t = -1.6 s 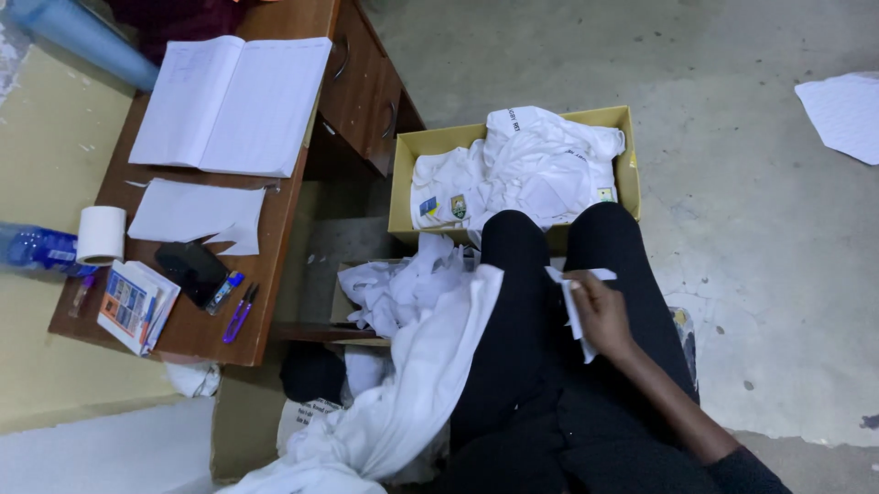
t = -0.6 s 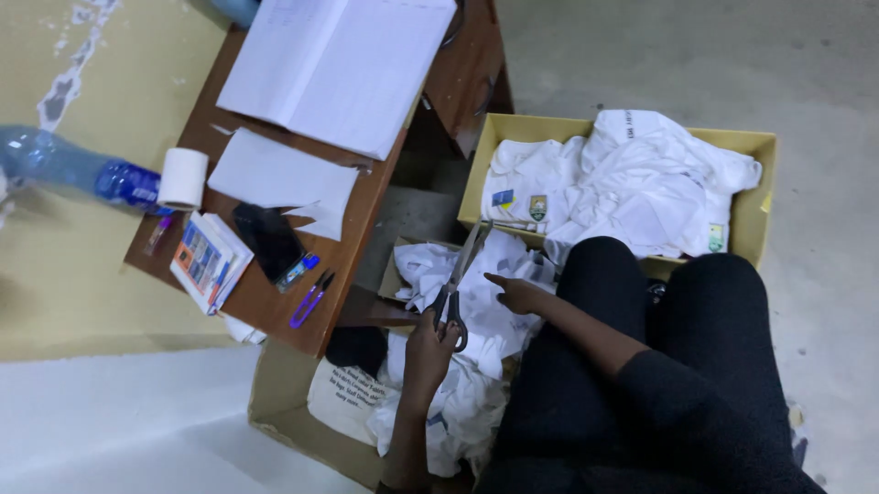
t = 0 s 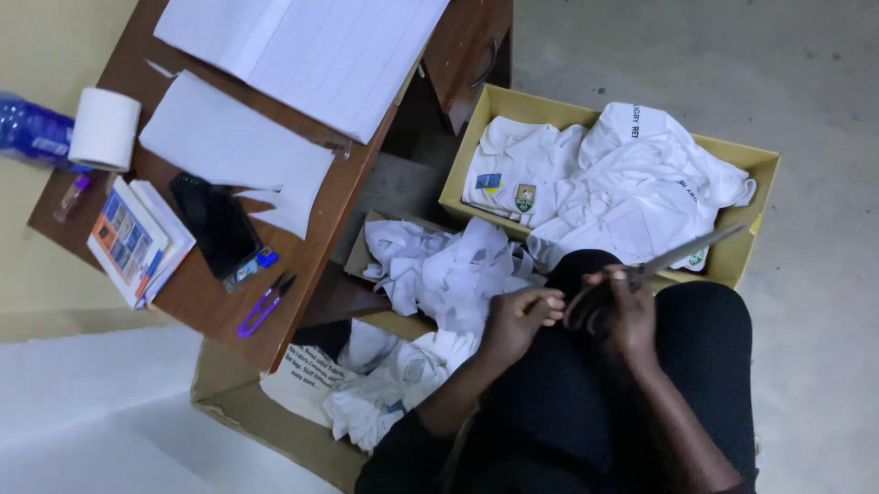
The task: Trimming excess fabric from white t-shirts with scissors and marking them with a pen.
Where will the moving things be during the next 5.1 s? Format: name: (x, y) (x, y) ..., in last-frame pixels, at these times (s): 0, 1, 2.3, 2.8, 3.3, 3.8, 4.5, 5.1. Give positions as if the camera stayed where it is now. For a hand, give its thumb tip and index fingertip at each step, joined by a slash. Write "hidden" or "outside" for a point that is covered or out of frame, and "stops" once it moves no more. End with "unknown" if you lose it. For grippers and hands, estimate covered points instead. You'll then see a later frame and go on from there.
large black-handled scissors: (635, 276) (646, 384) (318, 192) (345, 295) stops
purple thread snips: (265, 306) (265, 306) (265, 306) (287, 337) (471, 430) (511, 448) (585, 482) outside
white t-shirt with black lettering: (646, 185) (646, 185) (646, 185) (646, 185) (605, 254) (627, 287) (662, 475) (648, 432)
left hand: (547, 296)/(554, 290) (433, 254)/(394, 242) (354, 213)/(306, 203) (308, 334)/(268, 337) (475, 449)/(475, 432) (556, 484)/(553, 478) (610, 479)/outside outside
right hand: (615, 269)/(604, 270) (645, 376)/(619, 366) (645, 398)/(639, 369) (642, 387)/(625, 375) (622, 270)/(619, 281) (655, 243)/(663, 256) outside (689, 447)/(685, 437)

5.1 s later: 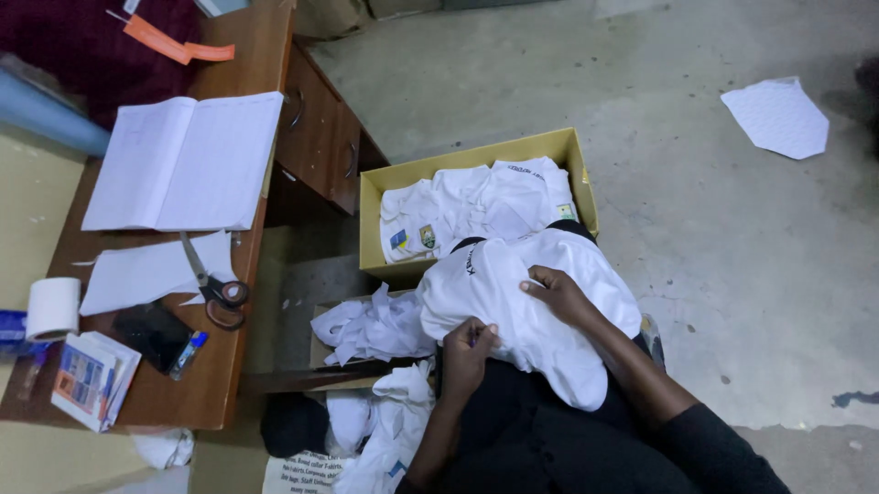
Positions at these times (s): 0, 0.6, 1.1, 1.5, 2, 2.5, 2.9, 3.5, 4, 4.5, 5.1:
purple thread snips: (474, 333) (588, 419) (549, 373) (563, 372) (558, 363) (555, 365) stops
white t-shirt with black lettering: (529, 309) (537, 292) (549, 291) (553, 279) (556, 263) (551, 269) (548, 267) (547, 253) (547, 256) (550, 265) (550, 268)
left hand: (496, 328)/(495, 343) (600, 428)/(592, 411) (557, 378)/(555, 343) (562, 378)/(564, 349) (556, 366)/(560, 340) (553, 369)/(560, 343) (550, 369)/(559, 344) (552, 368)/(560, 345) (553, 364)/(562, 346) (550, 368)/(555, 344) (554, 370)/(555, 343)
right hand: (525, 284)/(525, 282) (575, 310)/(563, 325) (587, 343)/(576, 337) (588, 346)/(571, 334) (584, 354)/(585, 352) (594, 365)/(597, 369) (591, 364)/(594, 367) (583, 357)/(592, 371) (584, 362)/(592, 374) (586, 368)/(592, 376) (586, 373)/(587, 371)

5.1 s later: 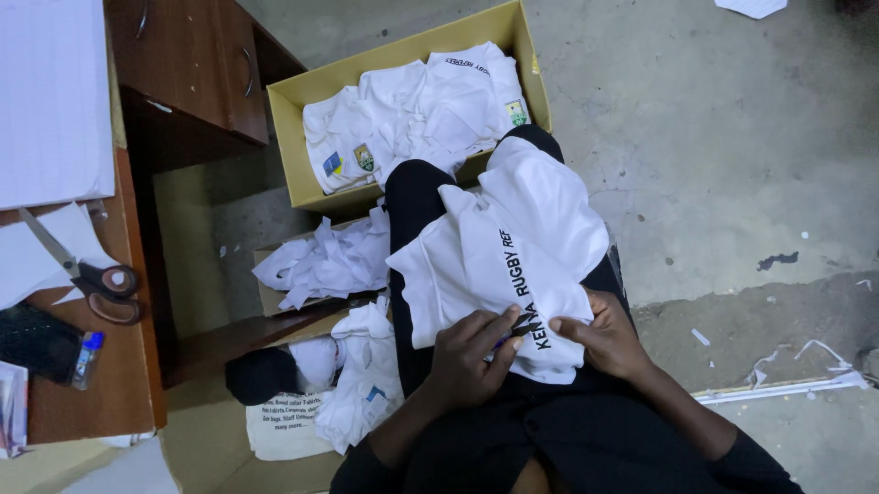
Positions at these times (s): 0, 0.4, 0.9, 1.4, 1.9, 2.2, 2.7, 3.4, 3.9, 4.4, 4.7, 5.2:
purple thread snips: (516, 329) (516, 328) (518, 327) (518, 323) (516, 320) (512, 320) (514, 317) (511, 319) (511, 315) (507, 312) (507, 333) (523, 360)
left hand: (517, 337)/(516, 306) (516, 337)/(515, 307) (516, 336)/(517, 308) (518, 332)/(521, 309) (513, 329)/(512, 298) (514, 328)/(513, 297) (513, 327)/(514, 298) (511, 325)/(512, 296) (513, 325)/(517, 299) (508, 319)/(510, 293) (526, 351)/(525, 301) (540, 376)/(566, 362)
right hand: (550, 323)/(551, 319) (551, 323)/(551, 320) (549, 322)/(544, 316) (546, 324)/(542, 318) (547, 327)/(544, 324) (546, 329)/(548, 329) (544, 327)/(551, 331) (544, 325)/(551, 332) (545, 331)/(554, 340) (540, 329)/(546, 338) (548, 316)/(539, 309) (518, 260)/(505, 243)

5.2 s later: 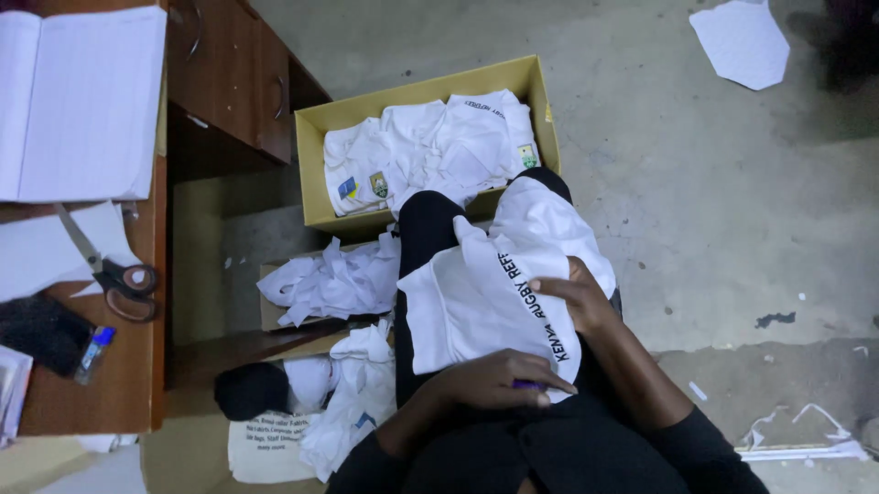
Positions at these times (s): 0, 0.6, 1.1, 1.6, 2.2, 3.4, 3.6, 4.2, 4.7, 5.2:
purple thread snips: (530, 386) (520, 334) (523, 336) (521, 336) (521, 337) (520, 335) (519, 336) (518, 328) stops
white t-shirt with black lettering: (503, 285) (519, 287) stops
left hand: (546, 403)/(573, 390) (526, 340)/(520, 305) (529, 341)/(528, 308) (527, 342)/(526, 307) (528, 341)/(528, 307) (525, 341)/(523, 306) (524, 341)/(524, 308) (518, 334)/(520, 308) (518, 335)/(517, 305) (510, 332)/(517, 310)
right hand: (529, 288)/(517, 271) (557, 299)/(545, 296) (562, 299)/(550, 298) (562, 298)/(549, 292) (563, 299)/(548, 290) (555, 312)/(546, 306) (552, 315)/(544, 312) (548, 322)/(544, 321) stops

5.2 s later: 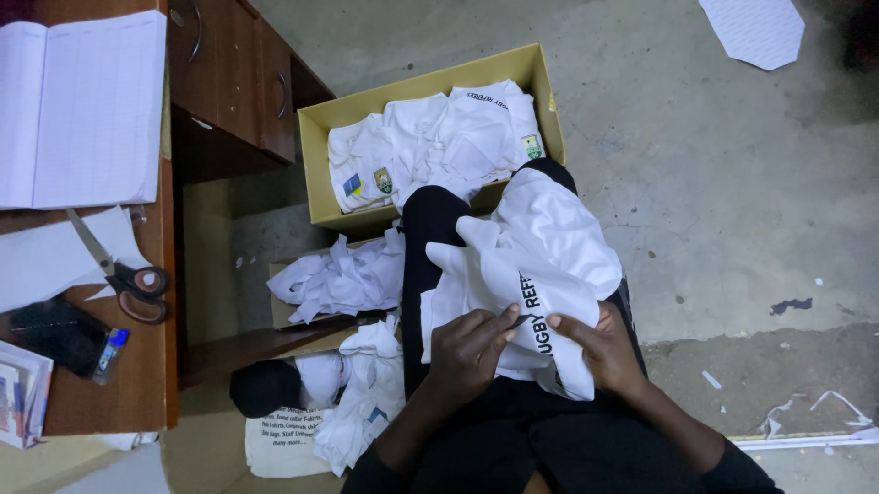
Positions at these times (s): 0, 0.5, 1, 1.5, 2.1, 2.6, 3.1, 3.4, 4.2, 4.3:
purple thread snips: (514, 321) (509, 320) (506, 322) (508, 320) (511, 322) (486, 391) (495, 362) (442, 308) (492, 312) (492, 313)
left hand: (510, 329)/(516, 307) (509, 327)/(510, 302) (508, 328)/(508, 304) (507, 324)/(508, 304) (509, 326)/(513, 306) (504, 403)/(539, 399) (516, 353)/(547, 334) (460, 295)/(463, 267) (499, 321)/(505, 292) (499, 321)/(506, 291)
right hand: (549, 321)/(543, 313) (548, 318)/(537, 303) (546, 324)/(536, 310) (548, 322)/(538, 311) (546, 327)/(539, 321) (547, 344)/(536, 292) (556, 352)/(541, 321) (556, 344)/(542, 291) (548, 339)/(537, 319) (549, 340)/(536, 319)

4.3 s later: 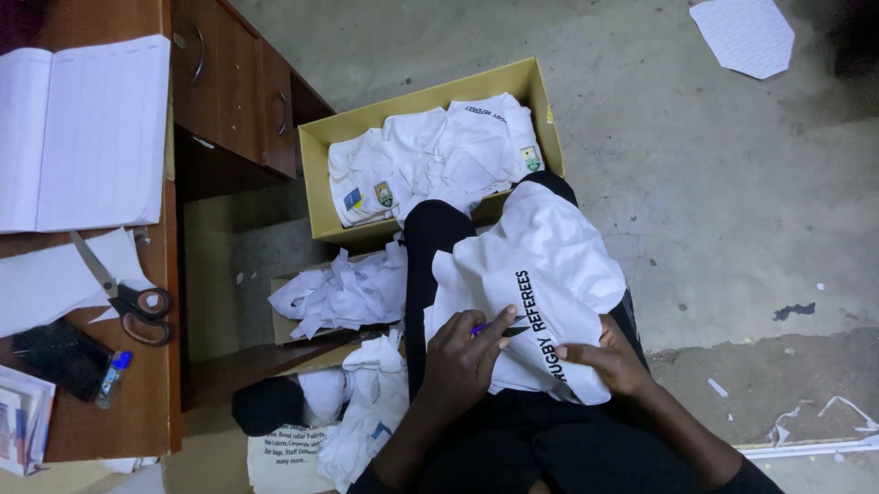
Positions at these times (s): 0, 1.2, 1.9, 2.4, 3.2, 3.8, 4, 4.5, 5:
purple thread snips: (499, 328) (496, 326) (497, 335) (429, 182) (468, 205) (496, 303) (418, 300) (561, 406) (560, 396)
white t-shirt with black lettering: (526, 290) (527, 293) (527, 297) (519, 268) (523, 284) (523, 284) (523, 284) hidden hidden
white t-shirt with black lettering: (482, 145) (482, 145) (482, 145) (474, 109) (460, 138) (522, 322) (535, 328) (511, 339) (523, 340)
left hand: (506, 336)/(512, 306) (505, 331)/(515, 307) (513, 327)/(517, 293) (443, 181)/(453, 183) (493, 202)/(495, 201) (500, 309)/(504, 290) (446, 298)/(450, 309) (583, 425)/(583, 426) (575, 394)/(592, 368)
right hand: (555, 354)/(542, 332) (551, 356)/(539, 341) (556, 359)/(542, 348) (499, 323)/(488, 294) (546, 178)/(522, 187) (598, 299)/(593, 282) (607, 320)/(609, 286) (573, 261)/(580, 272) (588, 299)/(580, 285)

